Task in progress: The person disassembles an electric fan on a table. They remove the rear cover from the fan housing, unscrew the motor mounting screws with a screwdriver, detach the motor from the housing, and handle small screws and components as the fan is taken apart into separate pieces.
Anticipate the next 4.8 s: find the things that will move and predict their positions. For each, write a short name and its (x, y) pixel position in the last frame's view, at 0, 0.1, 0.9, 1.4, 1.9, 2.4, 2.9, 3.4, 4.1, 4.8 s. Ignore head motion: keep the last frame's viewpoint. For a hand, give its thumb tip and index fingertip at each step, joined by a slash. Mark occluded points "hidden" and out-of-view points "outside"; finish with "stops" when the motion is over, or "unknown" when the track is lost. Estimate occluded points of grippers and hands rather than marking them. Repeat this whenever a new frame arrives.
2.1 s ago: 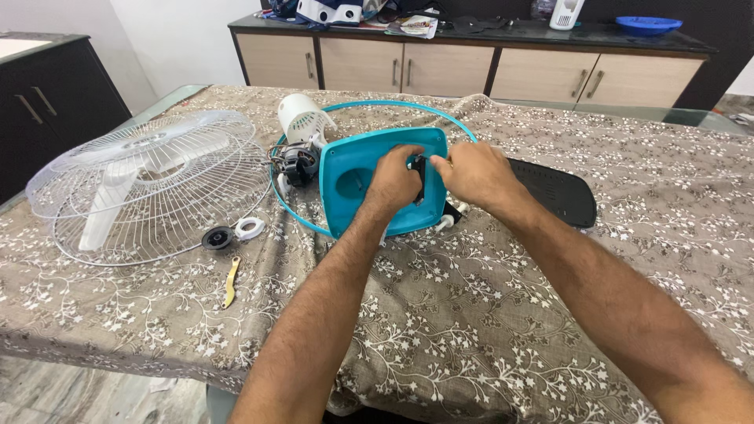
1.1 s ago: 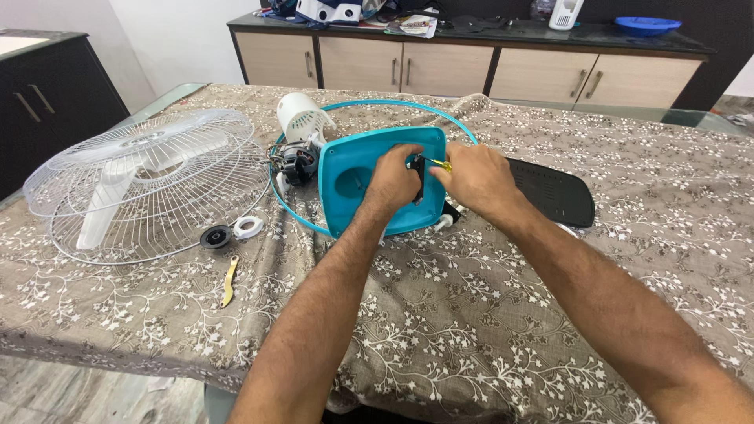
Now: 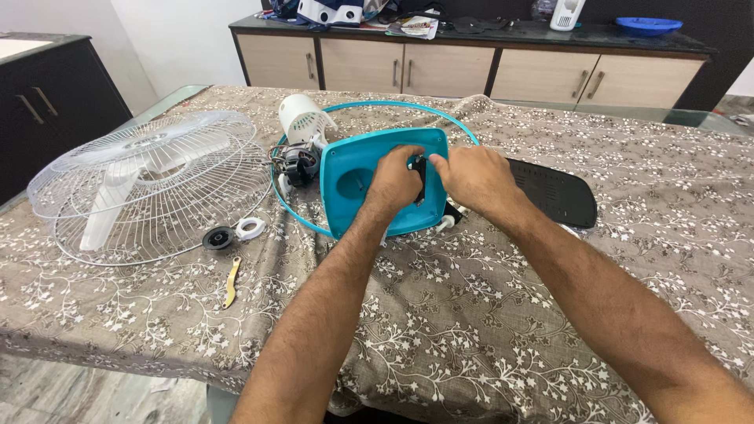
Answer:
yellow-handled screwdriver: (431, 159) (431, 159) (465, 181) (468, 174) (444, 195) (440, 211) (434, 211) stops
left hand: (409, 173)/(421, 150) (409, 172)/(421, 149) (430, 151)/(421, 148) (442, 215)/(432, 210) (414, 186)/(427, 148) (409, 191)/(423, 155) (415, 153)/(402, 106) (407, 173)/(394, 120) stops
right hand: (434, 167)/(457, 168) (433, 168)/(453, 166) (458, 183)/(461, 197) (471, 176)/(464, 186) (451, 198)/(459, 208) (441, 212)/(453, 226) (435, 214)/(444, 237) (428, 216)/(443, 224) (432, 212)/(432, 235) (432, 203)/(428, 229)

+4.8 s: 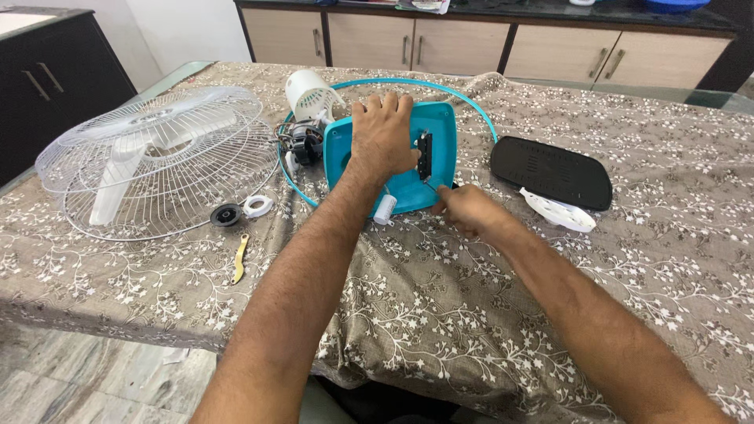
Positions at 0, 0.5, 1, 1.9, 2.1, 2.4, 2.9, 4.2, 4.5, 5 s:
yellow-handled screwdriver: (438, 192) (436, 195) (434, 195) (435, 194) (434, 193) (437, 192) (448, 207) (437, 194) stops
left hand: (411, 159)/(403, 104) (411, 158)/(402, 100) (407, 161)/(399, 103) (407, 161)/(399, 103) (407, 161)/(399, 102) (407, 160)/(399, 102) (425, 146)/(400, 107) (402, 152)/(398, 105) stops
right hand: (440, 188)/(436, 215) (436, 195)/(443, 211) (444, 212)/(448, 206) (434, 200)/(449, 212) (436, 203)/(448, 204) (437, 193)/(451, 218) (442, 194)/(437, 214) (439, 192)/(443, 221) (433, 194)/(446, 217) (439, 193)/(453, 214)

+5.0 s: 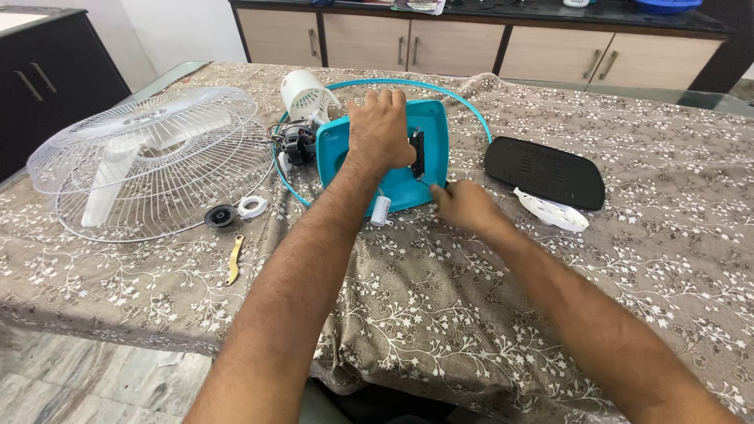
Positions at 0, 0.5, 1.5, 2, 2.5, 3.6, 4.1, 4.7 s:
right hand: (435, 191)/(449, 212) (432, 195)/(442, 212) (432, 195)/(443, 218) (432, 196)/(445, 213) (435, 191)/(439, 209) (437, 202)/(442, 201) (436, 190)/(426, 214) (432, 189)/(425, 210)

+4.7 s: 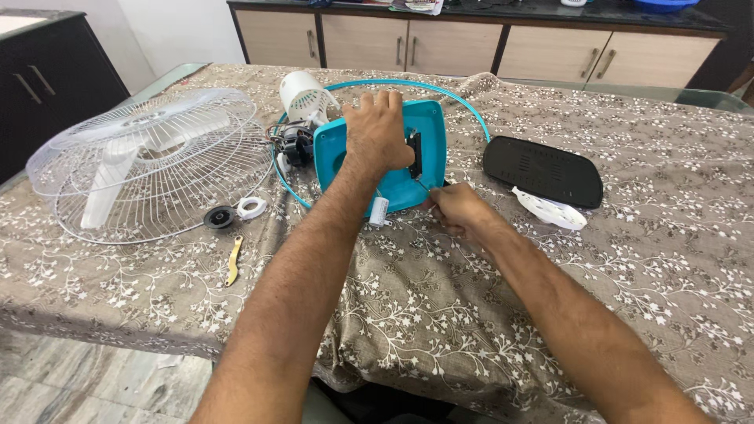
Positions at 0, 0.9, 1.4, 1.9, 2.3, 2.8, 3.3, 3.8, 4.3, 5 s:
yellow-handled screwdriver: (429, 190) (427, 187) (433, 198) (440, 210) (434, 189) (433, 192) (432, 187) (435, 188) stops
left hand: (397, 153)/(390, 104) (397, 155)/(390, 108) (418, 151)/(419, 121) (419, 196)/(425, 190) (415, 163)/(403, 149) (426, 152)/(409, 168) stops
right hand: (432, 190)/(425, 211) (431, 199)/(434, 200) (429, 195)/(420, 204) (436, 185)/(431, 203) (435, 191)/(432, 212) (438, 193)/(431, 214) (434, 186)/(447, 211) (436, 190)/(445, 199) (437, 193)/(449, 210) (433, 193)/(445, 205)

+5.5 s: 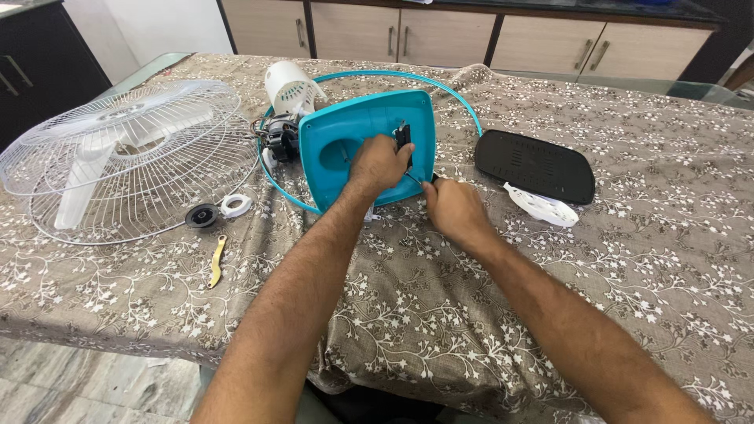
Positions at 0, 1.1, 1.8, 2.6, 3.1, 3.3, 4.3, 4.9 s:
yellow-handled screwdriver: (422, 184) (428, 188) (428, 193) (439, 175) (434, 181) stops
black push-button switch block: (403, 140) (402, 141) (404, 142) (402, 148) (397, 158) stops
left hand: (412, 149)/(395, 167) (411, 148)/(395, 165) (413, 150)/(395, 166) (411, 172)/(393, 174) (404, 188)/(385, 184) (403, 186)/(386, 185) stops
right hand: (422, 188)/(435, 205) (421, 189)/(434, 203) (416, 197)/(432, 197) (423, 173)/(432, 164) (421, 182)/(430, 175) stops

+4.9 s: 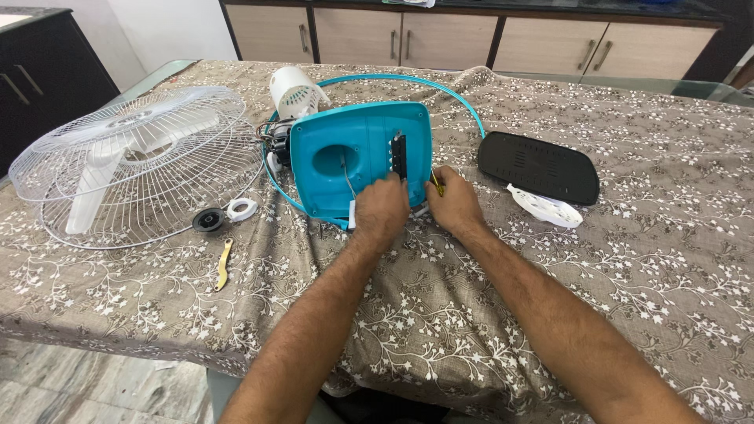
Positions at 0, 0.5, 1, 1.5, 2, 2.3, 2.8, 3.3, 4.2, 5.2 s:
teal fan base housing: (362, 159) (361, 159) (361, 158) (362, 159) (363, 157) (360, 159) (362, 157) (366, 159) (375, 151) (370, 157)
yellow-handled screwdriver: (437, 184) (437, 184) (437, 184) (438, 186) (440, 185) (438, 185) (446, 183) (448, 183) (449, 173) (448, 180)
black push-button switch block: (398, 157) (398, 157) (398, 156) (398, 157) (399, 156) (398, 155) (398, 155) (400, 157) (403, 160) (276, 178)
left hand: (406, 183)/(393, 189) (405, 183)/(394, 188) (405, 182)/(393, 188) (406, 182)/(396, 194) (403, 185)/(395, 192) (420, 199)/(411, 196) (414, 201)/(406, 194) (398, 163)/(383, 156) (401, 175)/(389, 173) (271, 197)/(262, 193)
right hand: (428, 185)/(433, 178) (427, 185)/(434, 178) (427, 185)/(434, 179) (427, 185)/(434, 179) (428, 184)/(434, 179) (427, 185)/(434, 179) (431, 183)/(435, 178) (430, 178)/(438, 169) (435, 170)/(443, 164) (432, 172)/(430, 169)

